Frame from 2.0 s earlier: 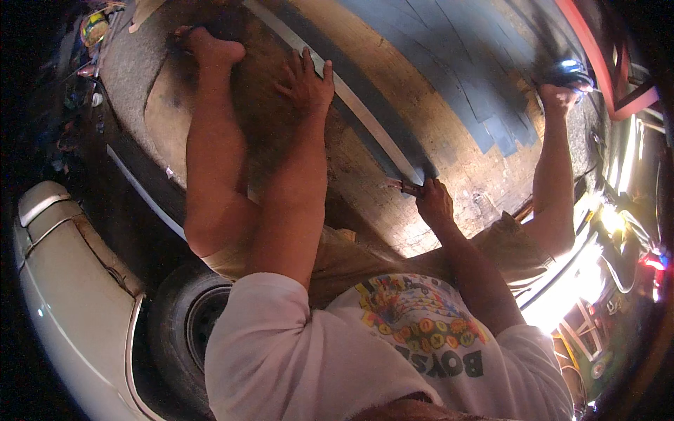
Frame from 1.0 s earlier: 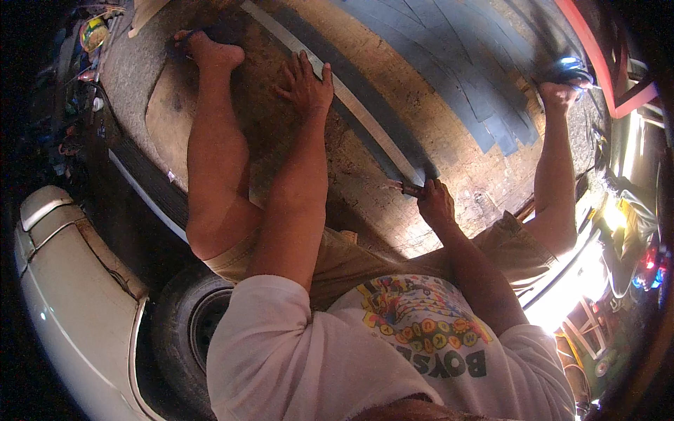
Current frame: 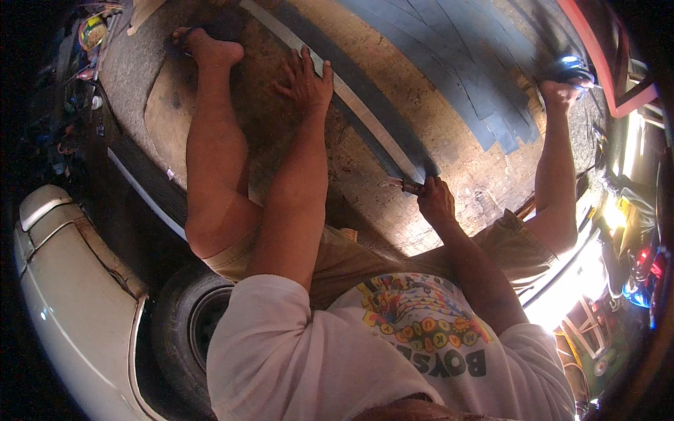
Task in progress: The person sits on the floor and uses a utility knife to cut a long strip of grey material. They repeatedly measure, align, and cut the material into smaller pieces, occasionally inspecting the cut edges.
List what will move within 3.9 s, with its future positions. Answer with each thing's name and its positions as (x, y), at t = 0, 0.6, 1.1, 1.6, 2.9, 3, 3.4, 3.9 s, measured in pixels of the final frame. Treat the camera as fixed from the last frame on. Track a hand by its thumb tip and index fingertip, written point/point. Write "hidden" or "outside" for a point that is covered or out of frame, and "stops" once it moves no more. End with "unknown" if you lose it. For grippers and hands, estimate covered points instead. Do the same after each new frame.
utility knife: (409, 186) (409, 186) (408, 186) (409, 187) (444, 162) (446, 162) (451, 165) (450, 158)
right hand: (423, 191)/(427, 184) (423, 190)/(427, 184) (422, 190)/(427, 185) (422, 189)/(425, 185) (435, 182)/(446, 177) (436, 182)/(446, 177) (438, 178)/(446, 176) (438, 176)/(446, 175)

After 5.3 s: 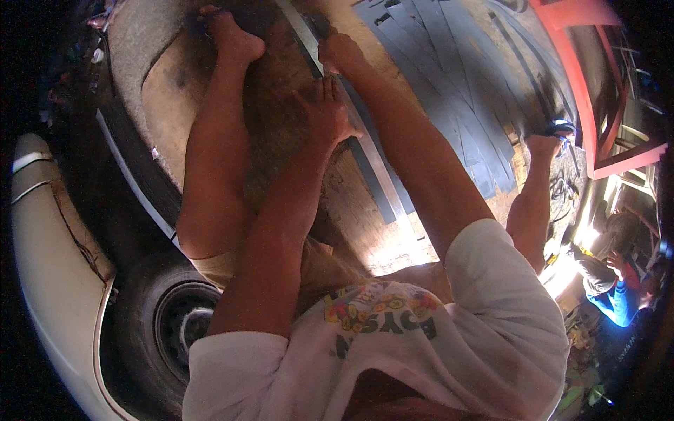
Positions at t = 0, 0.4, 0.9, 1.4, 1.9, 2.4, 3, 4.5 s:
utility knife: (319, 29) (316, 28) hidden hidden hidden hidden (371, 132) (400, 187)
left hand: (359, 132)/(334, 80) (361, 131)/(335, 79) (363, 125)/(338, 78) (361, 130)/(336, 81) (359, 130)/(345, 83) (365, 126)/(338, 75) (360, 133)/(333, 83) (381, 166)/(360, 122)
right hand: (319, 49)/(331, 45) (320, 50)/(326, 46) (320, 49)/(319, 44) (331, 69)/(327, 60) (344, 95)/(353, 84) (372, 134)/(376, 123) (375, 149)/(379, 139) (406, 210)/(411, 202)

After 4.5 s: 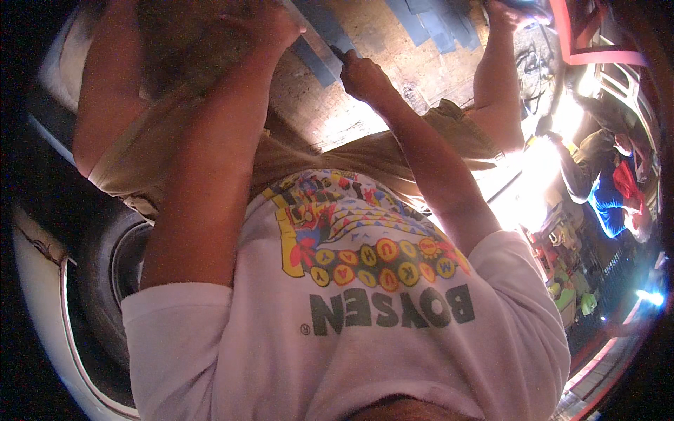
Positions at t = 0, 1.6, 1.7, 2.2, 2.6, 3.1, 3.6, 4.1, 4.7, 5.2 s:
utility knife: (339, 55) outside outside outside outside (380, 0) stops
long metal ruler: (316, 44) (285, 24) (287, 29) (296, 33) (296, 33) (296, 33) (296, 33) (296, 33) (257, 43) (257, 24)
long grey strip: (310, 55) (310, 55) (310, 55) (310, 55) (310, 55) (310, 55) (310, 55) (310, 55) (310, 55) outside
long grey strip: hidden outside outside outside outside (355, 30) (344, 2) (483, 150) outside outside
left hand: (305, 27)/outside outside outside outside outside outside outside (300, 15)/outside (242, 10)/(239, 15) outside
right hand: (346, 70)/(351, 63) outside outside outside outside (415, 68)/(417, 59) (405, 56)/(401, 40) (557, 305)/(570, 282) unknown

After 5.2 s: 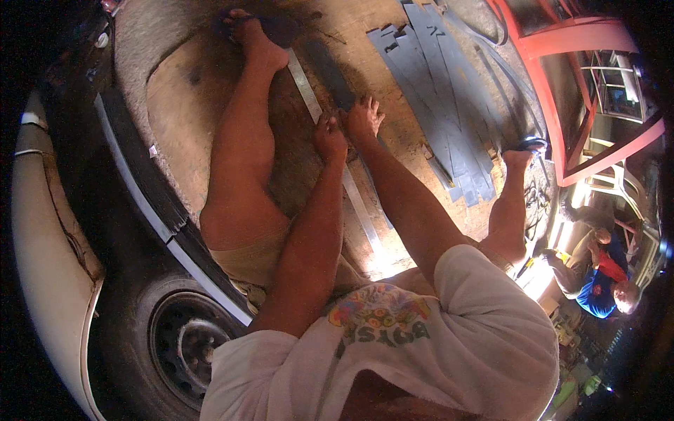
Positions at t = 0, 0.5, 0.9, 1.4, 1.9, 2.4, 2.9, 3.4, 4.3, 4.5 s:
long metal ruler: (337, 158) (347, 175) stops
long grey strip: (348, 111) (355, 125) (432, 165) (503, 250) (516, 280) (530, 293) (446, 137) (532, 210) (517, 338) (526, 339)
long grey strip: (350, 107) (358, 125) (438, 167) (510, 257) (519, 279) (542, 327) (515, 250) (575, 339) (527, 363) (535, 365)
left hand: (332, 117)/(325, 115) (327, 94)/(346, 98) (437, 151)/(486, 146) (511, 327)/(515, 275) (512, 366)/(547, 301) (558, 387)/(599, 279) unknown
right hand: (339, 113)/(362, 98) (361, 149)/(381, 131) (438, 235)/(487, 215) (515, 345)/(566, 322) (512, 380)/(568, 345) (497, 341)/(568, 282) (443, 253)/(442, 228) (493, 255)/(505, 227) unknown

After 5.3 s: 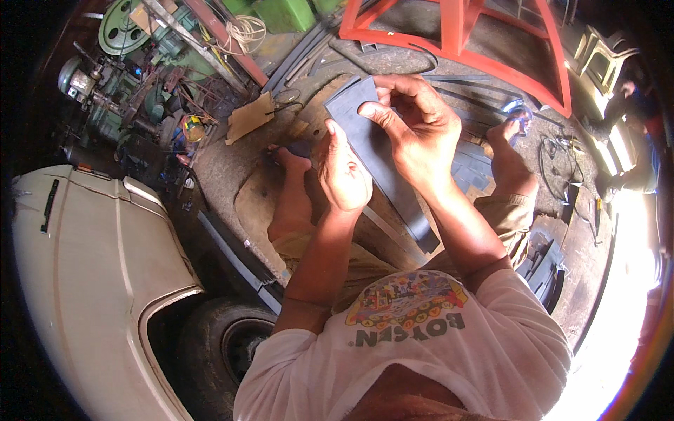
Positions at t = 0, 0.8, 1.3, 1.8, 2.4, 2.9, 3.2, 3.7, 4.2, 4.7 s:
long grey strip: (377, 163) (374, 155) (383, 161) (381, 154) (359, 152) (392, 181) (389, 182) (401, 199) (389, 202) (375, 209)
long grey strip: (379, 161) (378, 153) (389, 158) (387, 151) (360, 150) (399, 183) (398, 184) (431, 139) (450, 131) (427, 115)
left hand: (322, 125)/(355, 94) (327, 125)/(361, 101) (333, 126)/(368, 102) (362, 117)/(372, 98) (293, 70)/(309, 69) (368, 162)/(371, 161) (356, 170)/(374, 167) (359, 178)/(370, 175) (356, 172)/(357, 169) (334, 175)/(338, 173)
right hand: (363, 111)/(375, 83) (364, 115)/(378, 88) (371, 115)/(385, 88) (371, 117)/(390, 87) (385, 182)/(382, 183) (395, 195)/(406, 177) (394, 199)/(402, 182) (419, 118)/(429, 104) (413, 226)/(416, 212) (452, 152)/(467, 145)

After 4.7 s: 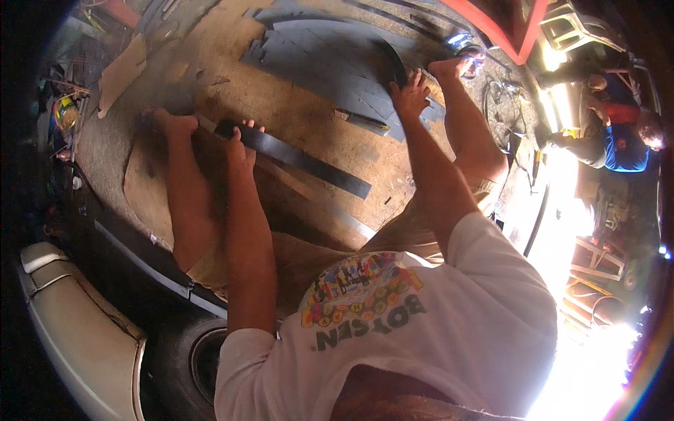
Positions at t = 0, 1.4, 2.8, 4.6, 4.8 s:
long grey strip: (295, 158) (287, 141) (288, 149) (279, 124) (279, 126)
long grey strip: (369, 38) hidden (294, 123) (282, 121) (283, 123)
left hand: (236, 123)/(241, 117) (239, 111)/(239, 104) (250, 132)/(238, 137) (235, 103)/(212, 107) (230, 106)/(200, 109)
right hand: (395, 83)/(416, 77) (348, 176)/(346, 157) (353, 179)/(355, 164) (357, 166)/(359, 142) (351, 165)/(356, 142)

